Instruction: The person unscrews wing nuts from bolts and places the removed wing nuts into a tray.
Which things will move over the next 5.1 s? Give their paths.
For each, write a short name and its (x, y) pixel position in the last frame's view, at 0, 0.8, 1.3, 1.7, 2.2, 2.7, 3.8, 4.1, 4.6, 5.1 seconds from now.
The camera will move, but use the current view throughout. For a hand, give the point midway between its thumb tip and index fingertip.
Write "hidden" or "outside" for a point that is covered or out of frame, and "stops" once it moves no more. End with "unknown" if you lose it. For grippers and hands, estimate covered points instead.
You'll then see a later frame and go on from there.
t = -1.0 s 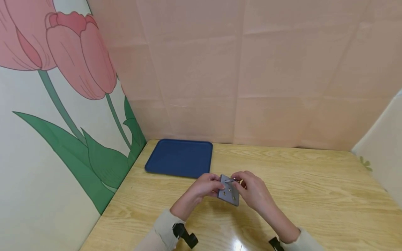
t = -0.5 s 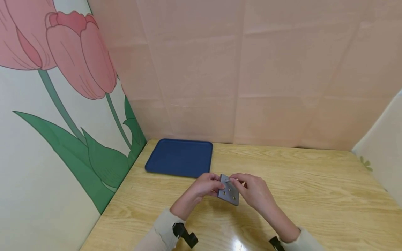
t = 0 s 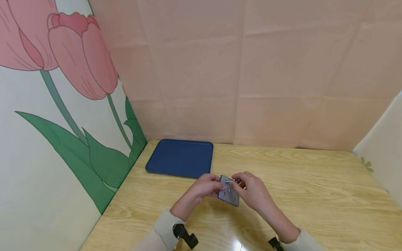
gray metal plate with holes and bolt: (229, 192) (229, 193) (228, 196) (228, 200) (225, 202) (224, 204) (225, 205) stops
small metal wing nut: (237, 181) (235, 181) (233, 182) (232, 182) (230, 180) (222, 175) (206, 168) (202, 169) (200, 167) (199, 167)
left hand: (233, 186) (232, 188) (232, 192) (231, 196) (229, 198) (226, 201) stops
right hand: (239, 180) (240, 181) (239, 181) (238, 181) (237, 180) (229, 175) (213, 168) (210, 170) (207, 168) (206, 167)

